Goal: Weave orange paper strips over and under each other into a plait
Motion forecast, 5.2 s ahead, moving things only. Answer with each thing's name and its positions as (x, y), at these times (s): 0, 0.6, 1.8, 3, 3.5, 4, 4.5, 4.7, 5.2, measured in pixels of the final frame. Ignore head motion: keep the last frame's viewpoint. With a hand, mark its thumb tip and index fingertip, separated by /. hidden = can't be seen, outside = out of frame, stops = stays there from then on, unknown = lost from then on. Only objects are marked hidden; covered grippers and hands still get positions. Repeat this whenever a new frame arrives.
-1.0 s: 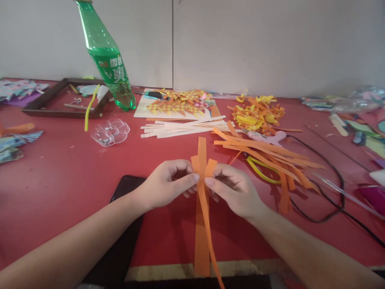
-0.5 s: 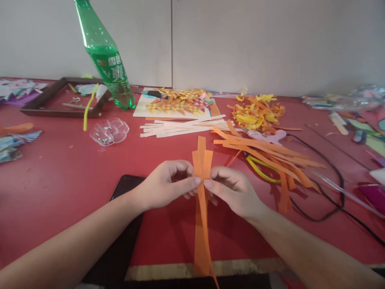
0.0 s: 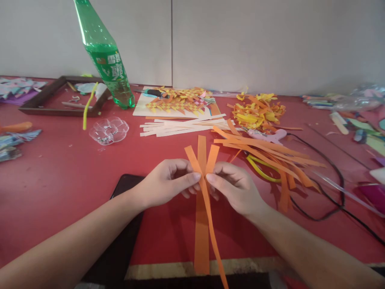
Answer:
split orange paper strip: (208, 207) (205, 205) (209, 202) (207, 201) (208, 201) (208, 198) (206, 196) (206, 193) (204, 191)
left hand: (204, 177)/(197, 185) (204, 176)/(198, 183) (206, 184)/(202, 190) (208, 188)/(200, 190) (207, 186)/(201, 192) (207, 182)/(204, 190) (207, 186)/(198, 189) (206, 181)/(200, 186) (210, 184)/(201, 189)
right hand: (206, 174)/(211, 184) (205, 177)/(210, 186) (205, 181)/(210, 189) (205, 179)/(213, 188) (205, 179)/(209, 190) (206, 176)/(212, 187) (204, 182)/(213, 192) stops

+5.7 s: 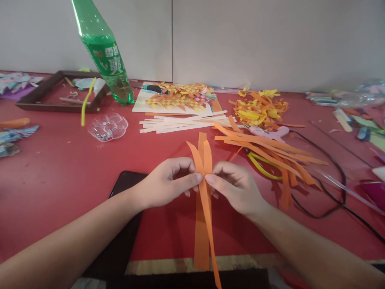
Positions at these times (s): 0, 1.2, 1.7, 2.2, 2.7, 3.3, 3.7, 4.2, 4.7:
split orange paper strip: (204, 184) (205, 179) (203, 171) (203, 167) (204, 165) (204, 162) (202, 159) (204, 157) (202, 154)
left hand: (207, 176)/(198, 184) (208, 179)/(204, 186) (207, 178)/(202, 184) (208, 181)/(204, 189) (206, 176)/(207, 185) (208, 181)/(205, 185) (211, 188)/(209, 190) (208, 185)/(207, 189) (208, 185)/(203, 186)

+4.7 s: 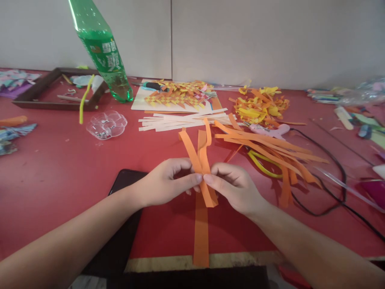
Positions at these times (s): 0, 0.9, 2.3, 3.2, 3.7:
left hand: (208, 183)/(203, 184) (207, 181)/(205, 186) (208, 183)/(206, 193) (207, 180)/(204, 191) (209, 180)/(207, 190)
right hand: (200, 180)/(211, 190) (204, 176)/(215, 190) (206, 176)/(211, 189) (207, 175)/(213, 185) (207, 178)/(212, 189)

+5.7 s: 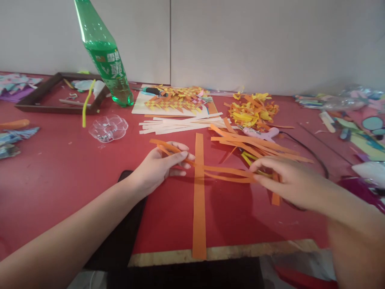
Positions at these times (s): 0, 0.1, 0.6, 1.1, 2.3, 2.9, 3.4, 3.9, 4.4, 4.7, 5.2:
split orange paper strip: (211, 170) (200, 174) (238, 144) (261, 147) hidden hidden hidden hidden hidden hidden hidden
wide orange paper strip: (199, 194) (199, 194) (207, 211) (207, 210) (220, 174) (226, 172) (226, 164) (223, 170) (229, 172) (230, 173) (224, 154)
left hand: (188, 152)/(184, 151) (194, 158)/(189, 157) (191, 154)/(191, 150) (189, 153)/(188, 153) (196, 169)/(198, 161) (197, 174)/(195, 172) (197, 173)/(194, 172) (193, 173)/(194, 173) (194, 171)/(195, 168) (193, 169)/(193, 170) (190, 162)/(189, 161)
right hand: (245, 173)/(246, 173) (231, 175)/(231, 166) (256, 149)/(249, 138) (271, 148)/(257, 137) (214, 183)/(206, 157) (235, 163)/(240, 155) (242, 150)/(254, 142) (195, 179)/(195, 170) (198, 173)/(197, 172) (202, 169)/(198, 170) (198, 181)/(198, 181)

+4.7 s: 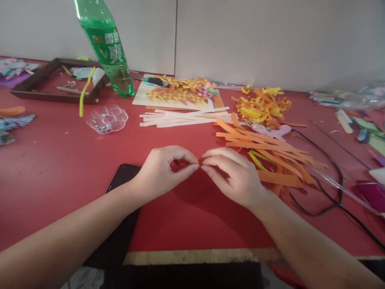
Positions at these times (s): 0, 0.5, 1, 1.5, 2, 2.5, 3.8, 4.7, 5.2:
wide orange paper strip: (238, 172) (232, 151) (241, 158) (243, 157) (244, 155) (244, 157) (244, 156) (240, 160) (240, 160)
left hand: (196, 166)/(196, 167) (194, 157)/(193, 157) (201, 168)/(194, 159) (204, 165)/(194, 156) (204, 165)/(196, 158) (203, 165)/(195, 159) (202, 163)/(194, 155) (203, 165)/(193, 156) (202, 163)/(186, 156)
right hand: (206, 166)/(202, 167) (202, 179)/(202, 179) (205, 164)/(208, 163) (208, 161)/(209, 161) (209, 161)/(211, 163) (209, 160)/(211, 165) (209, 158)/(210, 163) (205, 162)/(205, 163) (205, 160)/(206, 163)

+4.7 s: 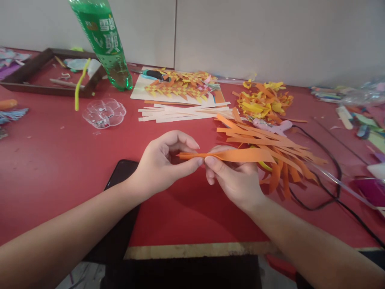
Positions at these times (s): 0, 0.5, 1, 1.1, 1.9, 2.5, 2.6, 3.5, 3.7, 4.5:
wide orange paper strip: (243, 155) (243, 154) (251, 145) (251, 143) (239, 147) (238, 150) (239, 150) (249, 142) (239, 149) (239, 149)
left hand: (205, 160)/(194, 151) (204, 158)/(187, 151) (193, 148)/(177, 143) (195, 151)/(187, 144) (206, 161)/(200, 162) (206, 165)/(202, 170) (205, 165)/(200, 170) (200, 152)/(195, 144) (207, 163)/(203, 160) (204, 159)/(198, 161)
right hand: (207, 157)/(207, 158) (207, 155)/(207, 158) (217, 146)/(219, 151) (217, 146)/(218, 151) (209, 157)/(209, 161) (205, 161)/(208, 166) (206, 159)/(208, 165) (219, 146)/(220, 154) (209, 157)/(210, 164) (209, 154)/(209, 160)

